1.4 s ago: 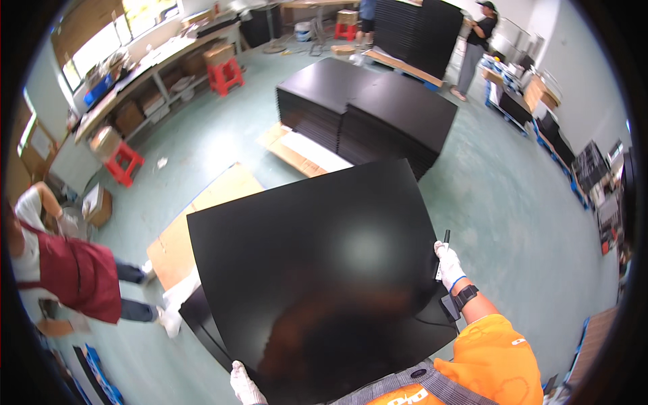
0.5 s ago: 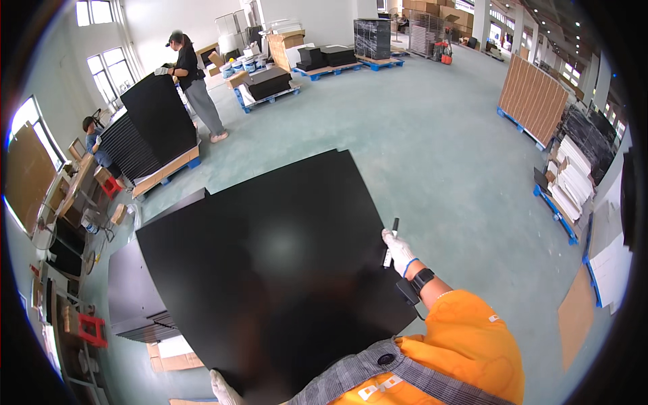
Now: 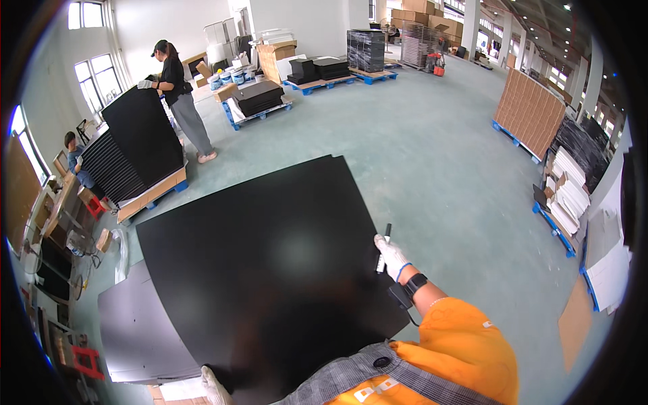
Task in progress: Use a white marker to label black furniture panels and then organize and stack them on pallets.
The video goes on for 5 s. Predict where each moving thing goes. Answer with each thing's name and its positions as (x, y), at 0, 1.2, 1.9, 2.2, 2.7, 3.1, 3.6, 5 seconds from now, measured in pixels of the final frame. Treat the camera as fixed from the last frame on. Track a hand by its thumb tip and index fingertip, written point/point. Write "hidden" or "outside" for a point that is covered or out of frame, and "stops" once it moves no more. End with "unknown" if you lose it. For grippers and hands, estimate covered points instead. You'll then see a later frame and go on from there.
black furniture panels: (278, 273) (178, 275) (173, 303) (176, 310) (174, 314) (174, 316) (173, 319) (176, 314)
white marker with black cap: (384, 249) (229, 188) (175, 227) (175, 237) (174, 243) (173, 246) (172, 246) (188, 236)
left hand: (206, 371)/(209, 368) (200, 355)/(209, 367) (211, 356)/(222, 365) (217, 358)/(228, 366) (217, 360)/(227, 368) (215, 359)/(220, 387) (216, 362)/(229, 389) (213, 360)/(222, 385)
right hand: (379, 235)/(375, 248) (217, 189)/(221, 193) (167, 234)/(172, 236) (169, 243)/(174, 245) (167, 249)/(172, 251) (168, 252)/(174, 252) (167, 253)/(173, 253) (182, 242)/(191, 241)

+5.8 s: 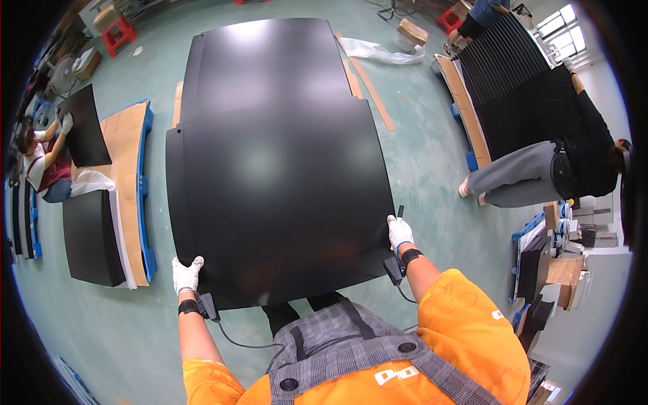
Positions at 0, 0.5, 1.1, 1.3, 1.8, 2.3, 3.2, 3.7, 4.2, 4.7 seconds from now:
black furniture panels: (281, 197) (287, 214) (284, 205) (288, 201) (295, 197) (263, 207) stops
white marker with black cap: (398, 221) (405, 255) (396, 250) (391, 246) (390, 249) (333, 290) (170, 310) (133, 314) (138, 327) (122, 306)
left hand: (201, 259)/(176, 255) (197, 281)/(178, 287) (197, 283)/(179, 287) (196, 284)/(175, 275) (208, 289)/(189, 273) (202, 346)/(195, 338) outside outside (128, 386)/(131, 385) (107, 367)/(111, 367)
right hand: (391, 217)/(392, 226) (392, 252)/(395, 259) (386, 249)/(390, 251) (385, 248)/(389, 251) (386, 254)/(389, 254) (331, 302)/(335, 300) (175, 318)/(181, 318) (136, 322)/(142, 322) (139, 331)/(141, 334) (122, 311)/(123, 312)

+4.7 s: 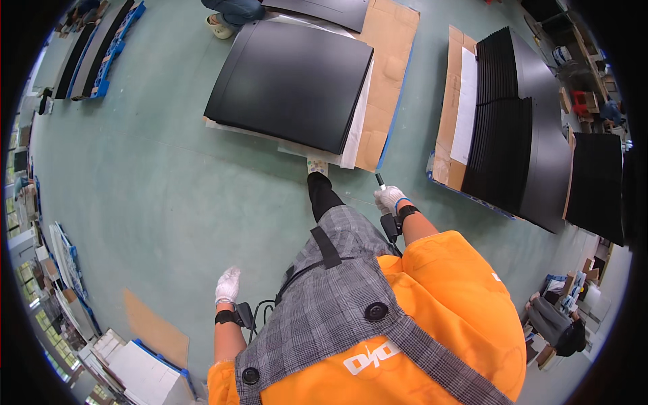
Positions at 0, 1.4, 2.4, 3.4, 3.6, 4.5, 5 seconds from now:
white marker with black cap: (383, 187) (344, 150) (365, 137) (332, 178) (331, 178) (338, 134) (287, 97)
black furniture panels: (291, 83) (291, 83) (292, 84) (312, 86) (317, 89) (317, 69) (285, 30)
left hand: (238, 271)/(236, 271) (210, 110)/(208, 112) (240, 108)/(223, 95) (351, 54)/(352, 40) (355, 52)/(350, 42) (359, 17)/(343, 9) (299, 52)/(278, 27)
right hand: (374, 194)/(379, 196) (334, 148)/(334, 151) (360, 131)/(357, 136) (334, 171)/(332, 172) (333, 171)/(332, 173) (331, 125)/(326, 136) (275, 88)/(272, 85)

